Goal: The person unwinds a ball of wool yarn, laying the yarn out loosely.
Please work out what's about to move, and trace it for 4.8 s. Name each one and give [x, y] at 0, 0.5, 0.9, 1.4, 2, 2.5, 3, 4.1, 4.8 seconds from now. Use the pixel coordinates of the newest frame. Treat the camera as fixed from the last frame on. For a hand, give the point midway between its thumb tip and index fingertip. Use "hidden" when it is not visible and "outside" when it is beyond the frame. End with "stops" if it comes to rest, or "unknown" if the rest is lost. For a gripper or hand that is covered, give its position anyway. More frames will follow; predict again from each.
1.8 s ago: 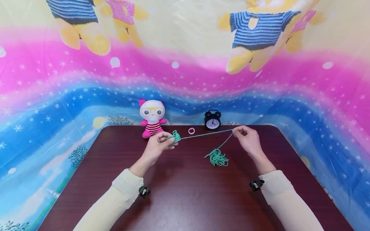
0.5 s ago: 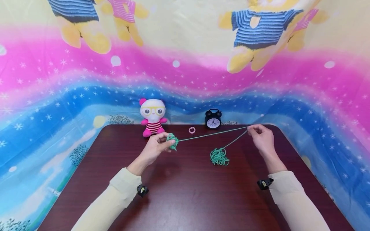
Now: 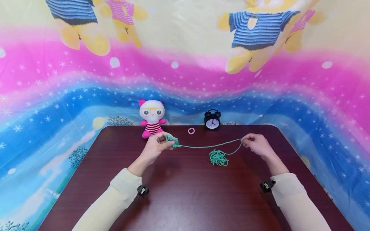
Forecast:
right hand: [245, 140] [233, 144] [215, 148] [200, 151] [190, 154] [194, 154] [205, 147] [225, 135] [239, 129]

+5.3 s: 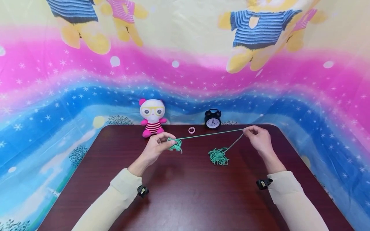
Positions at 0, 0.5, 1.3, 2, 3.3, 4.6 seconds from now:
green wool yarn: [176, 144] [178, 144] [182, 147] [183, 148] [183, 153] [181, 152]
left hand: [176, 141] [178, 140] [182, 142] [184, 144] [185, 151] [183, 152]
right hand: [246, 130] [238, 144] [209, 148] [195, 151] [212, 131] [237, 122]

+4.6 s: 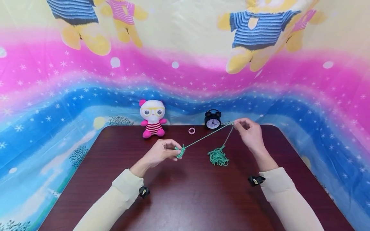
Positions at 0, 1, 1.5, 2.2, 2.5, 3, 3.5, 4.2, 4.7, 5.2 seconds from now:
right hand: [237, 122] [247, 128] [240, 137] [211, 147] [201, 152] [192, 156] [195, 155] [210, 137] [219, 130] [233, 126]

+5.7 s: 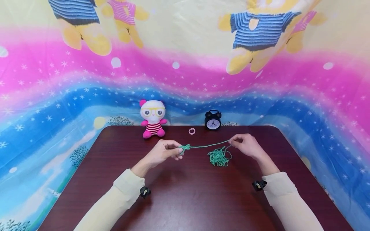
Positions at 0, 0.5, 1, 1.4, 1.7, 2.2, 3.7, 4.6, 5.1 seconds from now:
green wool yarn: [186, 148] [186, 148] [186, 149] [187, 149] [187, 150] [186, 151] [217, 157] stops
right hand: [232, 142] [221, 146] [202, 151] [194, 156] [196, 154] [207, 138] [238, 122] [253, 120] [255, 123]

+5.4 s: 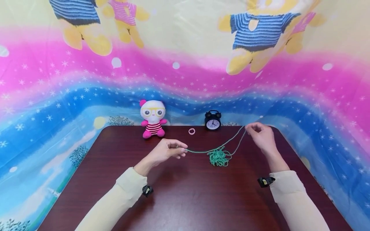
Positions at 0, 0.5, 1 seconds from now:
right hand: [248, 127] [235, 135] [245, 130]

